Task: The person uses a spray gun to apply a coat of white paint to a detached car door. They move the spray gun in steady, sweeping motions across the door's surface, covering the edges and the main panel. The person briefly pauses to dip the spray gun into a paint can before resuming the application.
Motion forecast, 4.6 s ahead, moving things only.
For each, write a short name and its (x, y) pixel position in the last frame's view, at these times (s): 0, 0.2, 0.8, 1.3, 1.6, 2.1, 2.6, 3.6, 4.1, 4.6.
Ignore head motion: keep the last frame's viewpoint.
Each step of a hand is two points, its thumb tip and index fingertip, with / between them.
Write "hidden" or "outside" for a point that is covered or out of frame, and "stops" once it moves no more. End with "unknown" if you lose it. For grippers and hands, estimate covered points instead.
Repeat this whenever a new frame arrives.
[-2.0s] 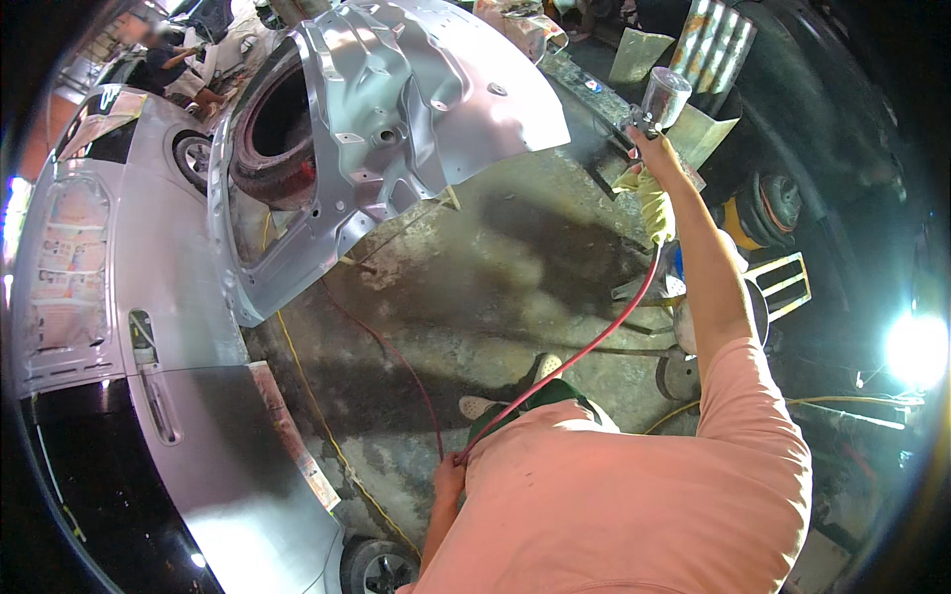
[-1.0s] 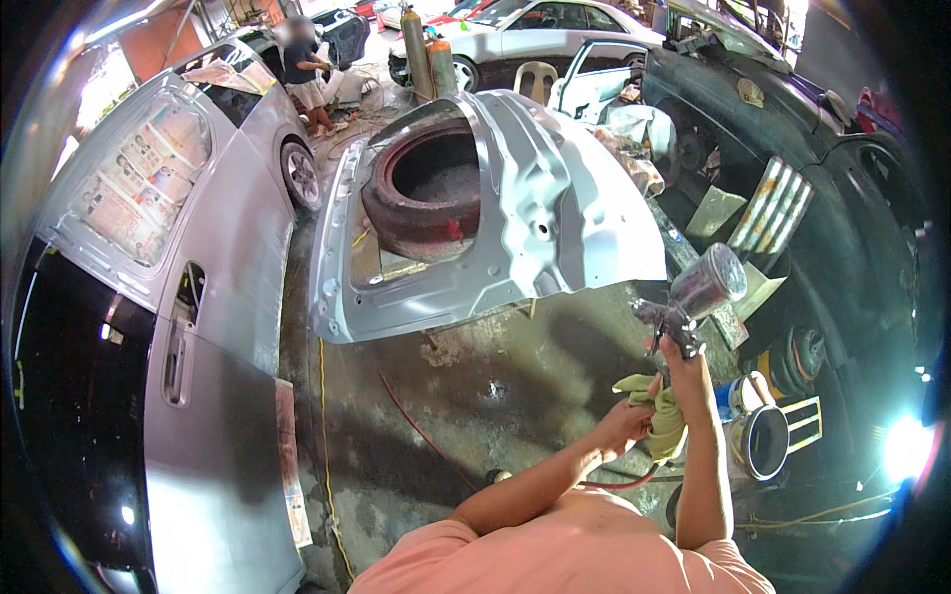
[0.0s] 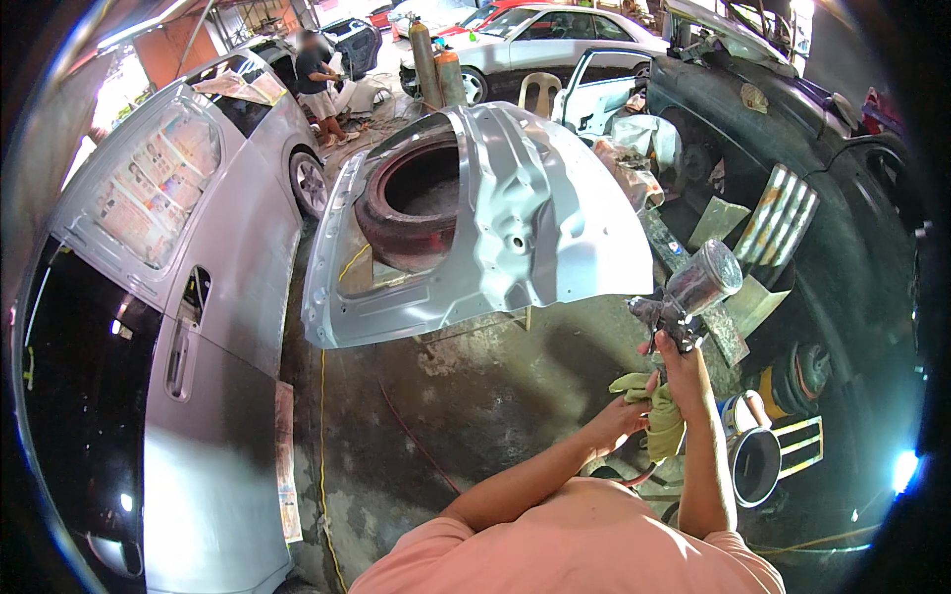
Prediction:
metal spray gun with paint cup: (676, 318) (712, 304) (715, 340) (712, 352) (714, 345) (682, 325) (659, 325) (777, 208) (699, 241) (715, 255)
red air hose: (639, 480) (682, 459) hidden hidden hidden hidden hidden (655, 441) (616, 454) (626, 456)
left hand: (651, 402)/(662, 391) (684, 389)/(693, 382) (714, 356)/(721, 342) (711, 364)/(715, 358) (694, 355)/(695, 346) (647, 382)/(647, 383) (642, 370)/(654, 365) (551, 480)/(546, 473) (505, 517)/(497, 527) (524, 516)/(518, 522)
right hand: (662, 334)/(654, 336) (699, 318)/(691, 321) (696, 371)/(690, 372) (693, 383)/(687, 385) (703, 366)/(694, 364) (669, 345)/(662, 351) (656, 350)/(642, 350) (764, 219)/(758, 226) (696, 252)/(691, 266) (706, 264)/(706, 276)

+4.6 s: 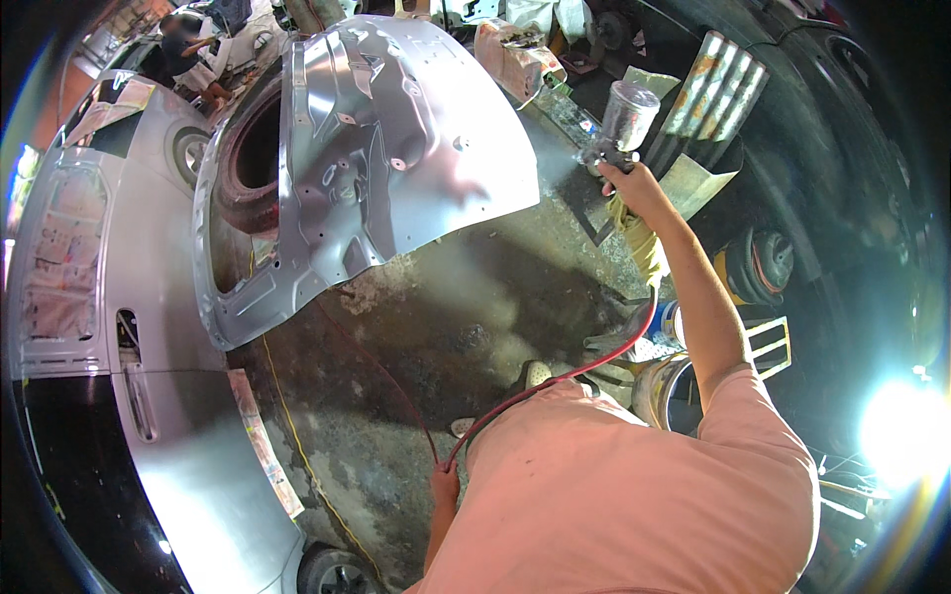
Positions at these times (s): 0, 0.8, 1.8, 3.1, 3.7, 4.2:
metal spray gun with paint cup: (614, 151) (517, 124) (471, 79) (544, 48) (457, 31) (534, 33)
red air hose: (553, 380) (540, 365) (546, 356) (552, 323) (535, 314) (558, 308)
left hand: (453, 460)/(451, 465) (445, 454)/(445, 458) (455, 449)/(453, 449) (425, 407)/(426, 404) (427, 403)/(428, 402) (444, 405)/(440, 403)
right hand: (600, 165)/(605, 179) (517, 147)/(523, 163) (466, 100)/(470, 113) (532, 57)/(538, 67) (456, 44)/(463, 54) (523, 41)/(526, 50)

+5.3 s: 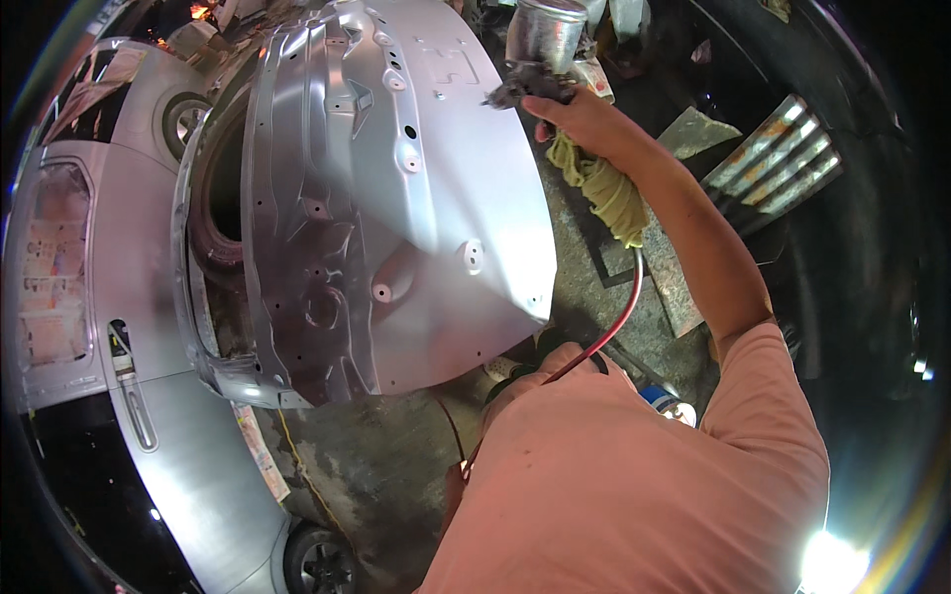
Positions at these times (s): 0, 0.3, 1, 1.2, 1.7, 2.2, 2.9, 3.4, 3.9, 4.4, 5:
metal spray gun with paint cup: (536, 83) (479, 76) (521, 38) (497, 10) outside (586, 50) (658, 194) (640, 144) (613, 101) (607, 107) (593, 65)
red air hose: (580, 358) (583, 347) (627, 256) (624, 234) (615, 210) (635, 235) hidden hidden (629, 180) (588, 141) (594, 132)
left hand: (474, 466)/(464, 459) (486, 456)/(474, 450) (578, 385)/(564, 388) (589, 361)/(573, 366) (605, 336)/(589, 339) (613, 341)/(600, 345) (676, 266)/(671, 255) (686, 187)/(676, 174) (666, 153)/(659, 142) (663, 145)/(652, 139) (656, 132)/(650, 123)
right hand: (526, 103)/(531, 113) (477, 97)/(486, 119) (533, 52)/(539, 63) (504, 27)/(511, 33) (487, 12)/(487, 12) (601, 82)/(590, 77) (679, 225)/(655, 207) (660, 166)/(641, 159) (631, 120)/(615, 118) (625, 115)/(611, 119) (612, 84)/(601, 81)

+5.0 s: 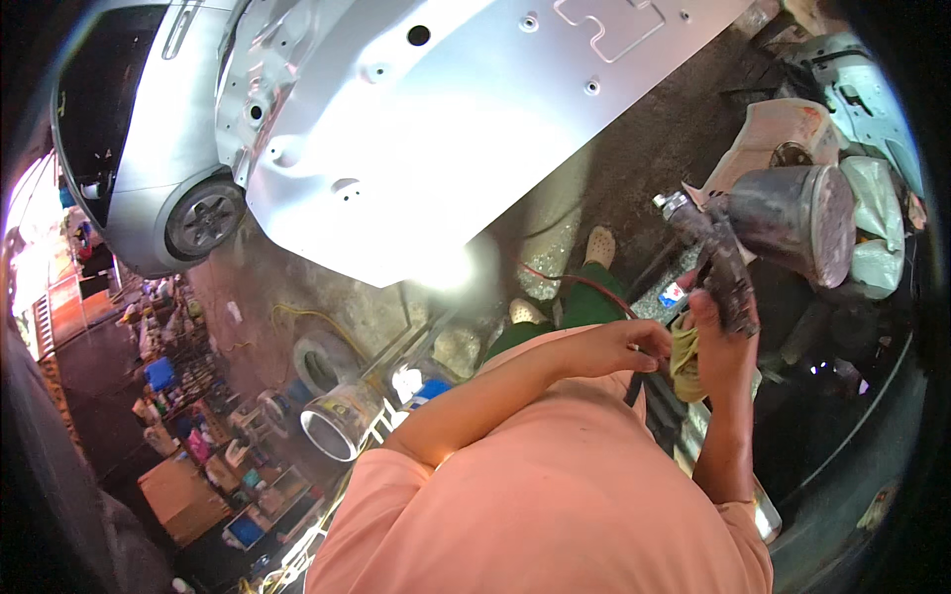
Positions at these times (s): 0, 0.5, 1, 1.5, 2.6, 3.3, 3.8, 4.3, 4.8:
metal spray gun with paint cup: (721, 249) (613, 321) (603, 248) (785, 133) (812, 87) hidden (764, 30) (702, 157) (674, 98)
red air hose: (580, 279) (529, 391) (569, 382) (651, 315) hidden (778, 181) hidden hidden hidden
left hand: (650, 368)/(672, 352) (477, 428)/(488, 407) (465, 412)/(476, 390) (460, 387)/(470, 364) (571, 318)/(580, 287) (566, 316)/(572, 290) (717, 199)/(732, 193) (648, 310)/(670, 289) (643, 282)/(673, 263)
right hand: (687, 296)/(697, 270) (566, 361)/(602, 322) (577, 303)/(604, 261) (744, 155)/(766, 139) (792, 107)/(802, 95) (821, 27)/(824, 34) (756, 62)/(757, 44) (639, 215)/(659, 178) (612, 162)/(637, 112)

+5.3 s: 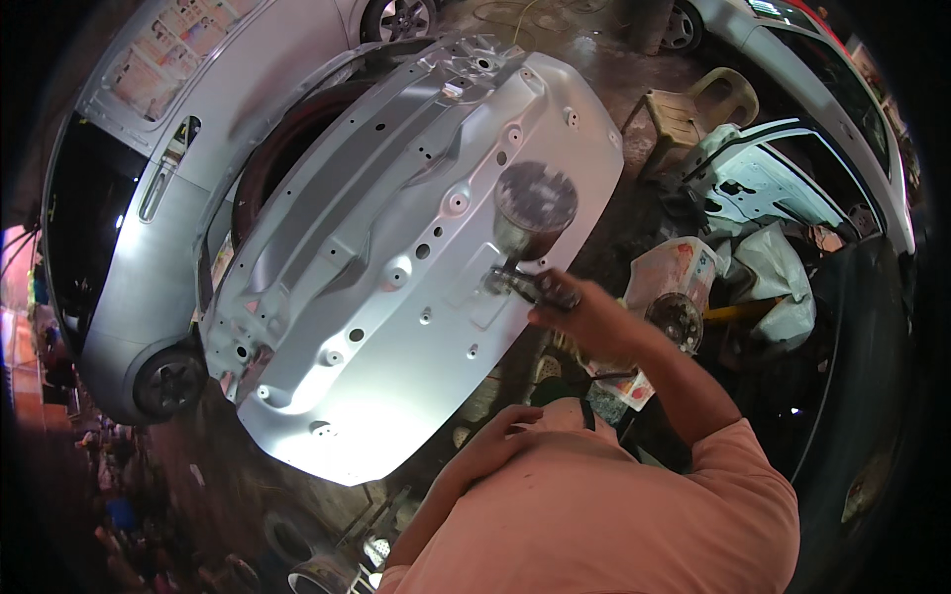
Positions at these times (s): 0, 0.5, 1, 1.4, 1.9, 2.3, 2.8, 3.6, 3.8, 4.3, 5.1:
metal spray gun with paint cup: (532, 276) (620, 109) (637, 79) (650, 94) (687, 131) (641, 60) (634, 40) (621, 31) (675, 74) (685, 113) (647, 156)
red air hose: hidden (665, 245) (671, 238) (665, 266) (668, 289) (676, 215) (674, 191) (670, 162) (676, 230) (669, 276) (653, 317)
left hand: (533, 436)/(537, 411) (505, 433)/(502, 421) (481, 472)/(476, 468) unknown
right hand: (534, 314)/(539, 289) (617, 130)/(619, 127) (629, 92)/(627, 98) (638, 104)/(637, 115) (676, 135)/(674, 143) (634, 71)/(633, 83) (618, 47)/(625, 58) (610, 38)/(612, 47) (661, 73)/(664, 81) (676, 116)/(674, 125) (648, 174)/(643, 190)

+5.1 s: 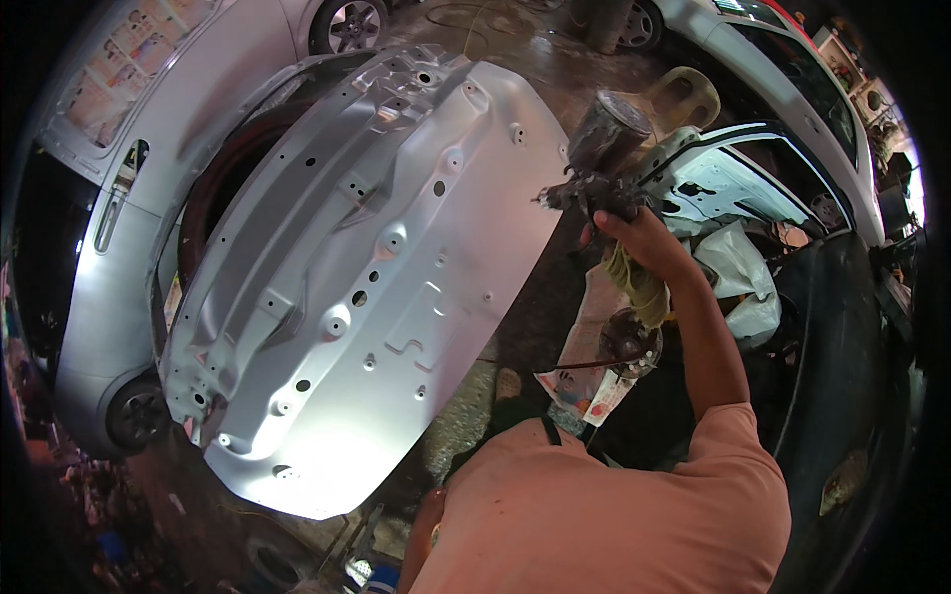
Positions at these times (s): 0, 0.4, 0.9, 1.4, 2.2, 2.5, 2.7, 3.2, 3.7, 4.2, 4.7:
metal spray gun with paint cup: (597, 189) (660, 164) (572, 286) (589, 380) (421, 507) (411, 533) (485, 475) (577, 450) (593, 333) (599, 283) (553, 263)
red air hose: (602, 364) (605, 347) (567, 446) (536, 519) hidden hidden hidden hidden (555, 482) (589, 437) (595, 422)
left hand: (447, 491)/(445, 487) (445, 493)/(443, 487) (427, 528)/(441, 513) outside outside outside outside outside/(449, 591) (452, 572)/(453, 539) (482, 536)/(479, 498) (504, 516)/(498, 476)
right hand: (597, 211)/(592, 225) (642, 175)/(643, 186) (560, 316)/(564, 314) (565, 406)/(566, 409) (421, 535)/(425, 516) (411, 559)/(411, 537) (471, 498)/(476, 480) (551, 473)/(555, 458) (575, 358)/(578, 355) (579, 314)/(583, 301) (548, 301)/(549, 286)

